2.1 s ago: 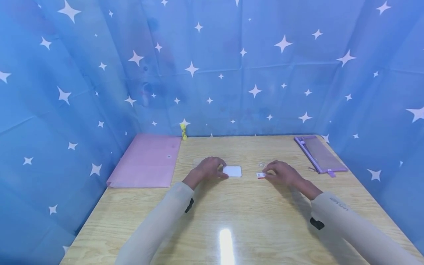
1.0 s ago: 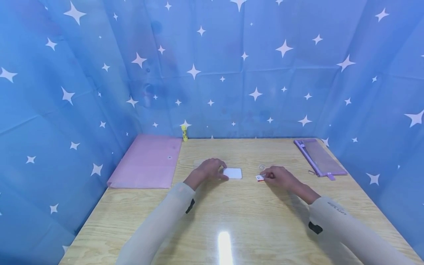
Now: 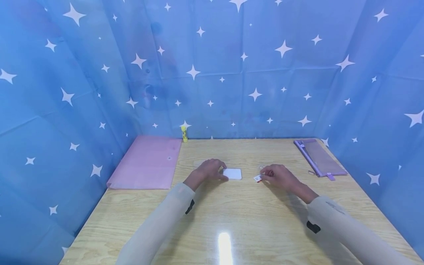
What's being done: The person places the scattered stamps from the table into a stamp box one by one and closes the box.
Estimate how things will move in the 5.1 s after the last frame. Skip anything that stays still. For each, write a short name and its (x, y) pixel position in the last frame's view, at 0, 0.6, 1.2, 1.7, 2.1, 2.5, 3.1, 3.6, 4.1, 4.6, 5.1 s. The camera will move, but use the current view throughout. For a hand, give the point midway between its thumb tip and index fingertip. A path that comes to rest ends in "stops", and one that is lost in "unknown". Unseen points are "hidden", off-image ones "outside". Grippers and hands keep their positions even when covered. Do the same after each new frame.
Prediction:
white stamp with red base: (258, 178) (259, 178) (259, 178) (255, 177) (250, 172) (243, 169) (234, 169) (229, 169) stops
right hand: (267, 178) (265, 179) (264, 179) (264, 176) (259, 171) (252, 166) (242, 166) (238, 168) stops

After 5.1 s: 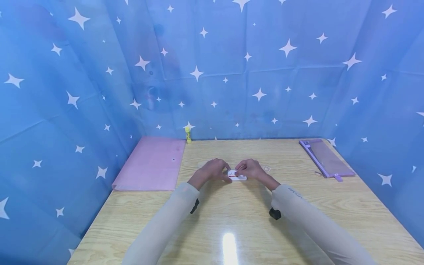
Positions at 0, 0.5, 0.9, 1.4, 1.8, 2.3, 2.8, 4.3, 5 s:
right hand: (241, 172) (242, 172) (242, 172) (246, 168) (256, 164) (267, 162) (274, 165) (273, 168) (269, 167)

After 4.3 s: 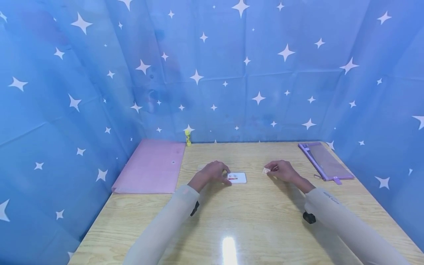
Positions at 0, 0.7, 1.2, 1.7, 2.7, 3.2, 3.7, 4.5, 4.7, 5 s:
small pale orange stamp: (266, 171) (261, 172) (252, 173) (245, 175) (242, 176) stops
right hand: (272, 171) (268, 169) (258, 170) (251, 171) (248, 174) stops

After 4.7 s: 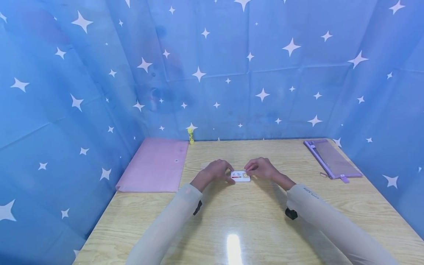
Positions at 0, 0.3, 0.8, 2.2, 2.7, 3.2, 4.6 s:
left hand: (239, 177) (239, 177) (239, 178) (239, 177) (239, 176) (226, 169) (211, 172)
right hand: (251, 172) (252, 171) (251, 172) (253, 171) (254, 171) (257, 169) (220, 163)

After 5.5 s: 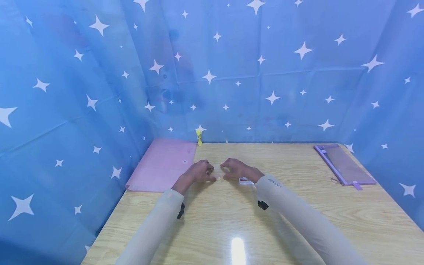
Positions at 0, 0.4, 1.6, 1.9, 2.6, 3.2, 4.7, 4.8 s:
clear plastic box lid: (218, 172) (219, 173) (237, 169) (243, 172) (249, 176) stops
left hand: (220, 176) (220, 177) (240, 173) (244, 175) (249, 179) stops
right hand: (227, 172) (228, 173) (248, 171) (254, 173) (259, 178) stops

